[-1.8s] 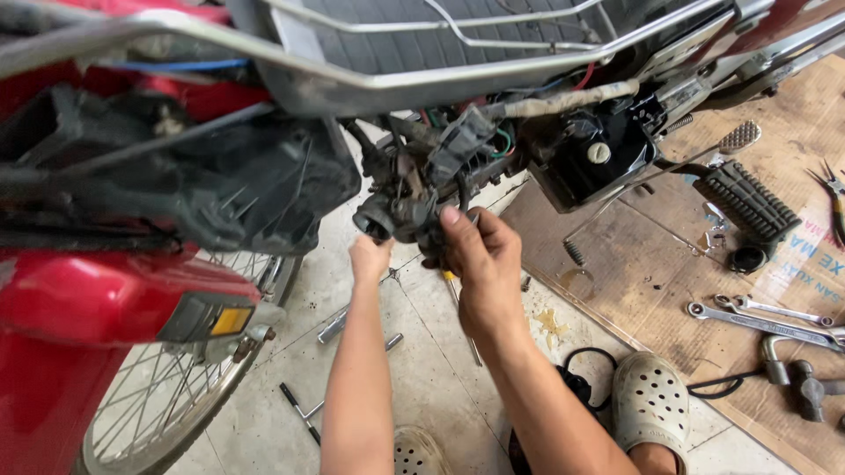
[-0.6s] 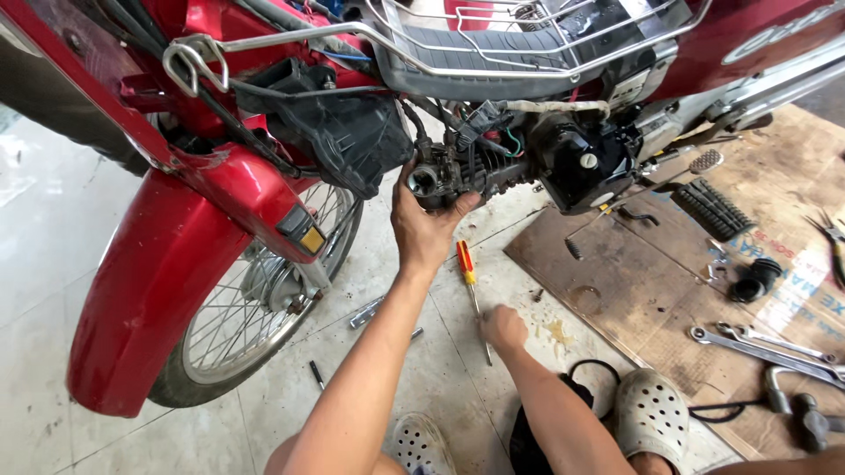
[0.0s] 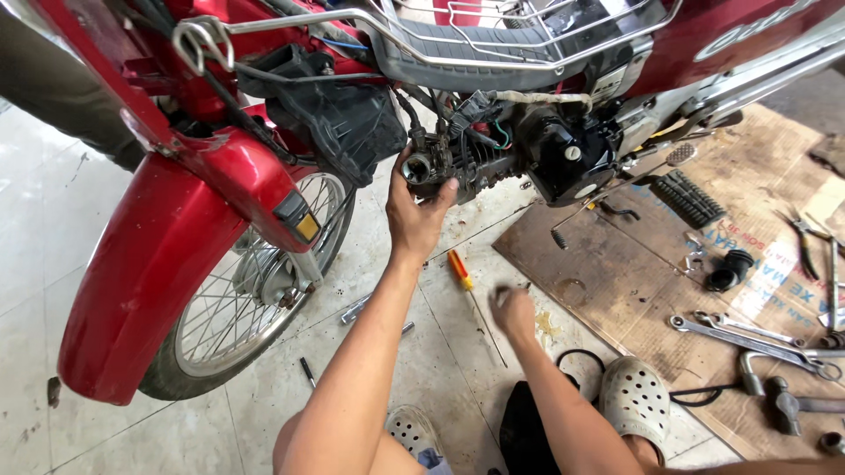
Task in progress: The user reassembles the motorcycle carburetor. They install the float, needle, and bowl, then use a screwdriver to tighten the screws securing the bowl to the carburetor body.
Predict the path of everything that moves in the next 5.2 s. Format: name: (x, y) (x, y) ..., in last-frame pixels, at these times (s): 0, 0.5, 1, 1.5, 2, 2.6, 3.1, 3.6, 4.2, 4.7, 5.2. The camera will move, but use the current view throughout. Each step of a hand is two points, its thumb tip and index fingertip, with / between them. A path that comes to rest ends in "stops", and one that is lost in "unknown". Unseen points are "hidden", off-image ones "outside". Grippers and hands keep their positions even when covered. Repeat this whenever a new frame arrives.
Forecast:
grey metal carburetor: (433, 168) (432, 169) (434, 164) (435, 165) (433, 167) (437, 165) (426, 168) (427, 167) (435, 169) (450, 159) (457, 161)
left hand: (454, 186)/(406, 156) (476, 189)/(416, 152) (470, 190)/(421, 156) (471, 193)/(422, 157) (475, 192)/(423, 154) (475, 198)/(433, 156) (475, 206)/(437, 152) (467, 205)/(428, 162) (472, 181)/(425, 154) (482, 192)/(423, 158) (500, 185)/(429, 158)
right hand: (486, 302)/(493, 295) (451, 182)/(436, 149) (456, 182)/(441, 150) (458, 184)/(462, 155) (455, 155)/(471, 148) (471, 170)/(478, 147) (450, 164)/(445, 143) (444, 168)/(444, 145) (444, 166)/(468, 163) outside unknown

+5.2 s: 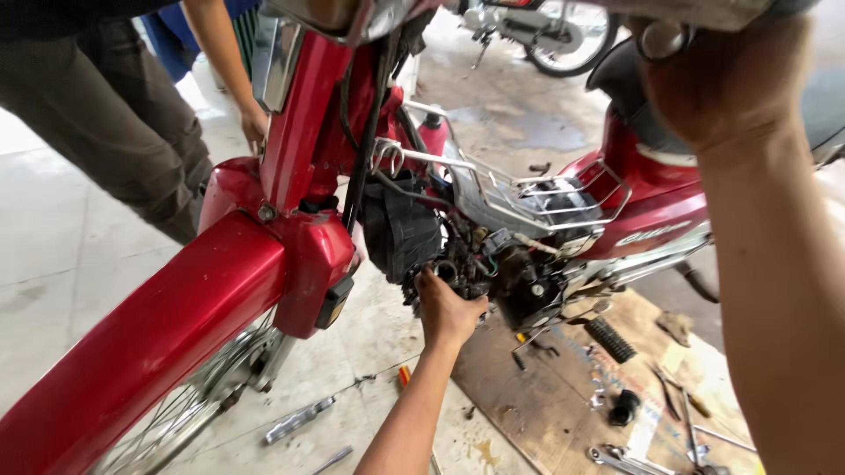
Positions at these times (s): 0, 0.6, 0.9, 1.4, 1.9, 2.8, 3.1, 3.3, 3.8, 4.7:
left hand: (489, 302)/(428, 270) (490, 305)/(425, 273) (489, 308)/(421, 275) (489, 306)/(424, 274) (489, 307)/(424, 275) (479, 311)/(419, 274) (473, 311)/(426, 269) (473, 317)/(435, 271) (427, 318)/(389, 293) (479, 317)/(434, 274)

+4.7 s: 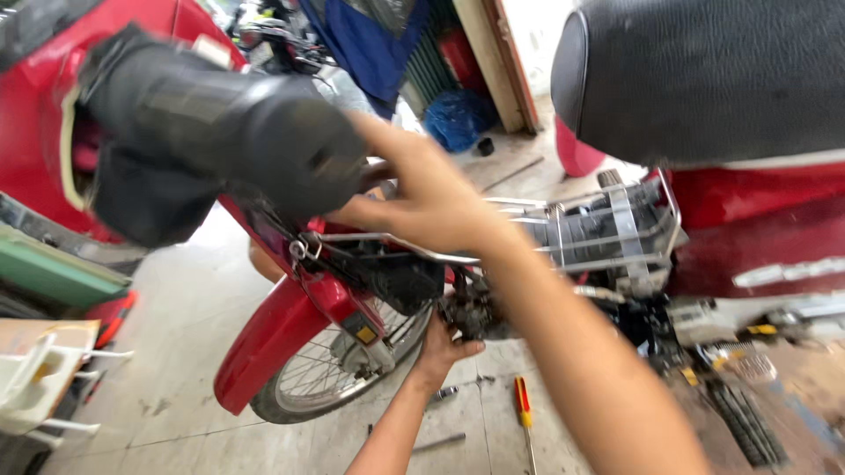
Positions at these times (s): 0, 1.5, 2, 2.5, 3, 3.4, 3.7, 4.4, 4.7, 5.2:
grey metal carburetor: (465, 315) (445, 310) (450, 312) (456, 312) (454, 311) (461, 309) (457, 309) (461, 308) (458, 307) (454, 311)
left hand: (482, 352)/(455, 302) (475, 322)/(461, 296) (485, 340)/(446, 304) (479, 341)/(441, 305) (473, 344)/(440, 304) (475, 340)/(439, 305) (486, 340)/(445, 303) (490, 337)/(450, 304) (488, 342)/(451, 301) (472, 337)/(440, 303)
right hand: (326, 213)/(307, 125) (442, 313)/(448, 313) (474, 319)/(471, 316) (476, 326)/(481, 313) (474, 322)/(472, 305) (494, 319)/(491, 306) (467, 307)/(472, 304) (475, 295)/(477, 307) (465, 307)/(471, 303) (471, 315)/(475, 311)

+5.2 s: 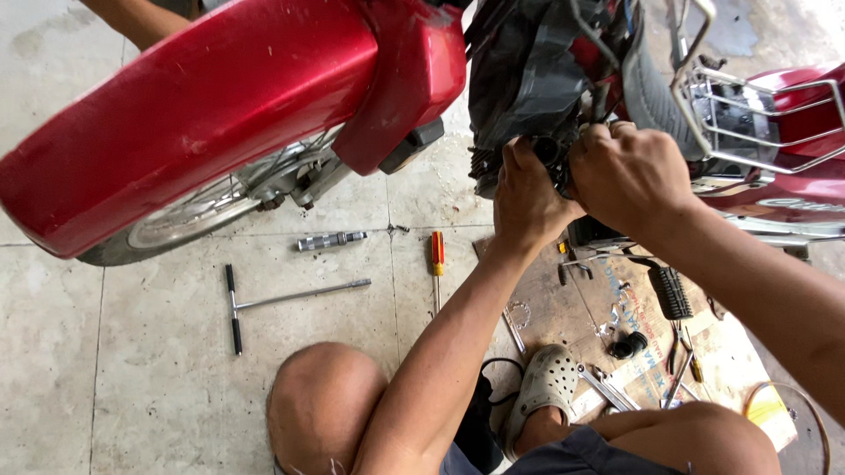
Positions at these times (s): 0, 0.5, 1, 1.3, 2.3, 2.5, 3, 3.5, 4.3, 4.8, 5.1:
yellow and red handled screwdriver: (437, 290) (437, 290) (437, 290) (437, 290) (437, 290) (440, 285) (512, 303) (468, 333) (500, 284) (495, 260) (493, 258)
left hand: (585, 200)/(530, 143) (593, 205)/(536, 145) (588, 203)/(531, 146) (587, 201)/(532, 144) (594, 187)/(536, 139) (586, 181)/(538, 145) (589, 170)/(542, 155) (527, 166)/(525, 149) (548, 150)/(550, 163) (546, 151)/(542, 165) (543, 149)/(538, 163)
right hand: (588, 172)/(594, 169) (596, 164)/(613, 161) (579, 163)/(600, 166) (589, 155)/(598, 168) (449, 349)/(446, 346) (456, 341)/(456, 342) (530, 286)/(529, 289) (469, 333)/(468, 329) (512, 327)/(497, 305) (506, 304)/(494, 285) (507, 301)/(496, 281)

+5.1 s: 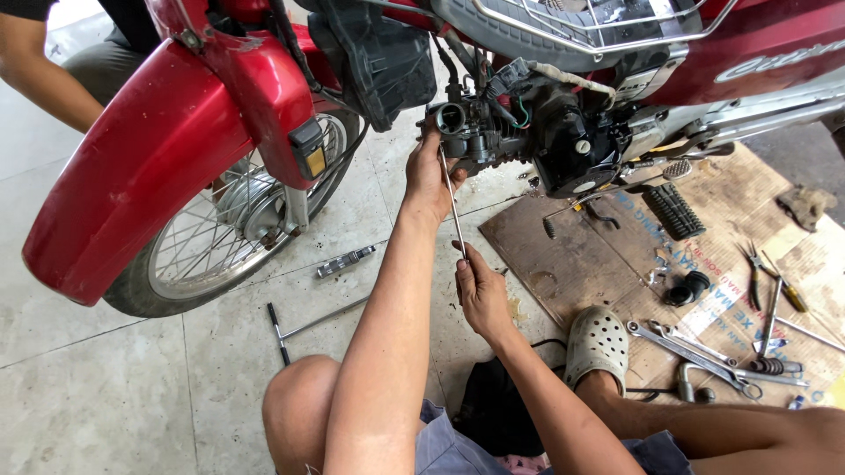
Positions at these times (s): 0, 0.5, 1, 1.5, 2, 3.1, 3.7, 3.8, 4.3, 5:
yellow and red handled screwdriver: (458, 234) (453, 247) (450, 250) (444, 242) (448, 241) stops
right hand: (463, 267)/(453, 252) (459, 258)/(435, 256) (457, 243)/(440, 246) (443, 251)/(441, 249) (444, 286)/(444, 277) (440, 251)/(447, 245) (447, 249)/(443, 246) (448, 249)/(444, 246) (444, 244)/(443, 237) (438, 234)/(441, 231)

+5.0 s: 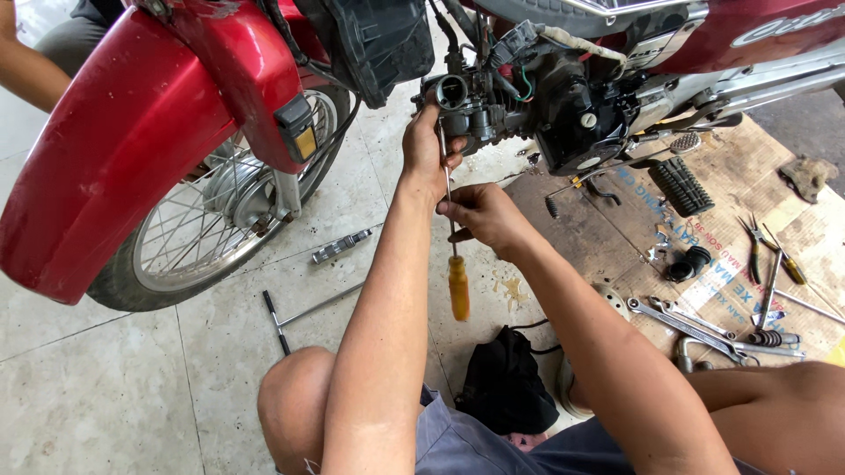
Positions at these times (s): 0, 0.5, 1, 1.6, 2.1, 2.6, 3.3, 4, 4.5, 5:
grey metal carburetor: (459, 106) (447, 104) (437, 109) (437, 109) (453, 103) (443, 102) (453, 97) (456, 110) (456, 120) (462, 123)
yellow and red handled screwdriver: (453, 224) (484, 231) (479, 299) (465, 310) (476, 219) (487, 216) (483, 215) (487, 217) (487, 205) (474, 204)
left hand: (439, 92)/(457, 107) (434, 118)/(432, 107) (426, 162)/(423, 166) (436, 166)/(400, 148) (504, 123)/(457, 93) (487, 111)/(448, 100) (502, 108)/(454, 96) (489, 120)/(451, 96) (468, 118)/(444, 88) (455, 116)/(460, 108)
right hand: (438, 215)/(440, 212) (472, 221)/(468, 224) (485, 282)/(474, 292) (461, 299)/(454, 309) (465, 277)/(484, 247) (496, 260)/(497, 239) (500, 256)/(483, 238) (487, 246)/(480, 230) (479, 214)/(476, 218) (465, 211)/(467, 218)

